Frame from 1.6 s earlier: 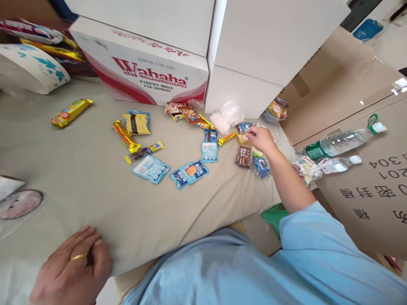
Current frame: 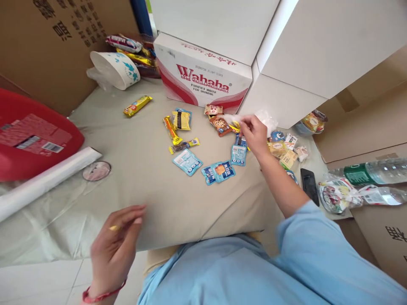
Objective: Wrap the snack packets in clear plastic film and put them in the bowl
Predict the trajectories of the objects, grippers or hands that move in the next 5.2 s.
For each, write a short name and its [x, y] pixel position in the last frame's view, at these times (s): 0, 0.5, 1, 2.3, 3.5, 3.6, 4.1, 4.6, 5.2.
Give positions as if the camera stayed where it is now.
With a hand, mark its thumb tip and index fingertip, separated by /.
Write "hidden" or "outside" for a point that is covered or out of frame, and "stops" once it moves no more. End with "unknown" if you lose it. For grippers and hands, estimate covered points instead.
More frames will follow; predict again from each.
clear plastic film sheet: [231, 119] [235, 174] [225, 172] [227, 182] [224, 182] [224, 180] [223, 179] [239, 178] [238, 175]
left hand: [144, 217]/[148, 214] [235, 178]/[227, 178] [229, 175]/[225, 176] [228, 180]/[222, 169] [215, 163]/[211, 171] [212, 162]/[210, 170] [212, 162]/[209, 170] [221, 175]/[221, 162] [216, 177]/[216, 175]
right hand: [241, 122]/[239, 123] [241, 174]/[238, 173] [234, 175]/[233, 174] [240, 174]/[241, 177] [242, 172]/[239, 170] [243, 171]/[241, 169] [236, 176]/[232, 175] [252, 176]/[252, 174] [262, 169]/[264, 166]

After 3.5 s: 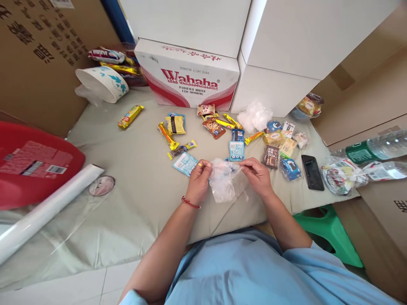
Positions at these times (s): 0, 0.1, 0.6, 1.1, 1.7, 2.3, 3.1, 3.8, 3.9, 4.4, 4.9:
clear plastic film sheet: [225, 180] [225, 177] [223, 176] [239, 173] [237, 171] [217, 200] [233, 182] [250, 192] [232, 180] [216, 170] [218, 198]
left hand: [213, 163]/[211, 170] [210, 162]/[209, 169] [210, 162]/[209, 169] [221, 172]/[219, 160] [215, 176]/[215, 174] [175, 215]/[171, 210] [231, 184]/[229, 184] [224, 187]/[218, 191] [212, 182]/[208, 187] [198, 182]/[202, 184] [183, 180]/[182, 186]
right hand: [241, 167]/[238, 165] [242, 166]/[240, 164] [236, 172]/[232, 172] [250, 169]/[251, 167] [260, 162]/[262, 158] [252, 161]/[250, 160] [235, 166]/[235, 170] [249, 160]/[247, 150] [258, 154]/[254, 143] [233, 176]/[230, 177] [247, 172]/[249, 178]

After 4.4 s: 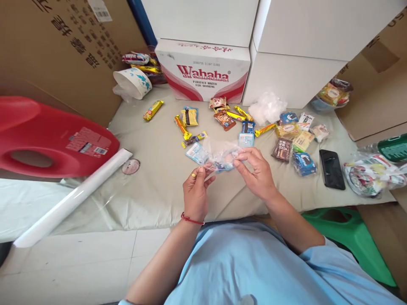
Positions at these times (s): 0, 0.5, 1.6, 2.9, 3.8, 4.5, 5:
clear plastic film sheet: [219, 157] [221, 184] [234, 177] [239, 193] [223, 191] [216, 194] [227, 192]
left hand: [203, 167]/[208, 170] [189, 164]/[190, 171] [229, 180]/[224, 186] [217, 195]/[220, 191] [201, 186]/[205, 179] [199, 187]/[204, 172] [199, 195]/[204, 172]
right hand: [234, 162]/[232, 163] [250, 160]/[254, 168] [245, 170]/[246, 176] [247, 163]/[249, 166] [238, 165]/[240, 167] [237, 191]/[232, 187] [261, 192]/[250, 189]

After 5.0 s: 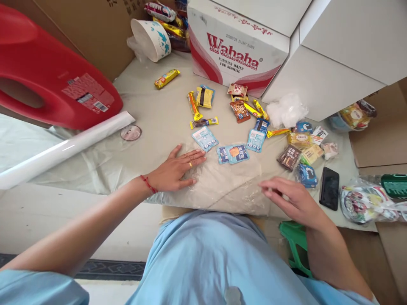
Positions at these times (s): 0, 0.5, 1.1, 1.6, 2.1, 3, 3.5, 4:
light blue snack packet: [256, 141] [256, 141] [256, 141] [262, 126] [199, 138] [228, 122] [198, 89] hidden
light blue snack packet: [205, 139] [205, 139] [205, 139] [205, 139] [197, 142] [229, 123] hidden hidden
light blue snack packet: [211, 91] [211, 91] [211, 91] [211, 91] [211, 91] [211, 91] [200, 91] hidden
flat yellow packet with black stripe: [204, 97] [204, 97] [204, 97] [204, 97] [204, 97] [204, 97] [193, 100] [175, 105]
left hand: [197, 180]/[207, 159] [164, 160]/[168, 145] [198, 180]/[201, 161] [196, 186]/[200, 167] stops
right hand: [265, 195]/[253, 189] [233, 179]/[232, 162] [263, 142]/[265, 148] [261, 126]/[265, 123] [196, 142]/[205, 131] [235, 120]/[234, 116] [208, 99]/[206, 91] unknown

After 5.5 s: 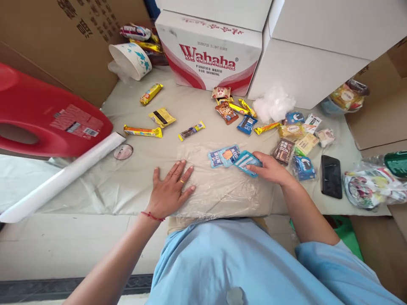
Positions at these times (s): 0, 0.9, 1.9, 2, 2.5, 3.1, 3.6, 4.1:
clear plastic film sheet: [219, 185] [219, 185] [211, 178] [212, 174] [213, 171] [214, 171] [204, 173] [204, 176]
light blue snack packet: [247, 163] [210, 180] [215, 178] [215, 178] [215, 178] [217, 174] [208, 172] [205, 174]
left hand: [192, 185]/[193, 166] [190, 182]/[193, 167] [177, 183]/[181, 182] [181, 174]/[182, 176] [179, 188]/[189, 179] [204, 179]/[211, 169] [171, 162]/[173, 158] [189, 174]/[186, 175]
right hand: [244, 166]/[245, 164] [213, 181]/[209, 169] [245, 175]/[241, 177] [243, 166]/[241, 168] [218, 145]/[218, 133] [212, 151]/[210, 151] [215, 184]/[199, 179] [216, 188]/[203, 178]

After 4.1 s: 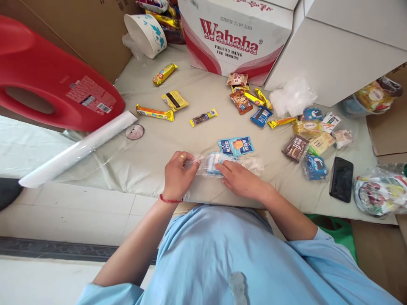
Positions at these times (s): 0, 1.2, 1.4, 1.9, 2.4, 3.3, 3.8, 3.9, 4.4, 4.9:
clear plastic film sheet: [215, 164] [210, 161] [214, 159] [280, 138] stops
light blue snack packet: [216, 163] [210, 161] [215, 159] [280, 138] stops
clear plastic film sheet: hidden hidden hidden hidden [295, 99] [236, 121] [249, 144] [234, 151] [232, 156] [245, 153]
folded clear plastic film piece: hidden hidden hidden hidden hidden [271, 132] [261, 86] stops
left hand: [199, 161]/[196, 162] [194, 192]/[201, 182] [187, 187]/[193, 183] [186, 173]/[191, 170] [188, 174]/[193, 171] [244, 126]/[237, 123] [254, 141]/[248, 144] [236, 146]/[232, 152] [218, 153]/[210, 154] [239, 159]/[238, 161]
right hand: [224, 178]/[212, 167] [200, 169]/[210, 157] [207, 170]/[212, 160] [293, 131]/[286, 132] [306, 103]/[308, 98] [280, 134]/[284, 135] [263, 142]/[261, 144] [251, 147]/[249, 146] [253, 153]/[251, 155] [257, 150]/[252, 152]

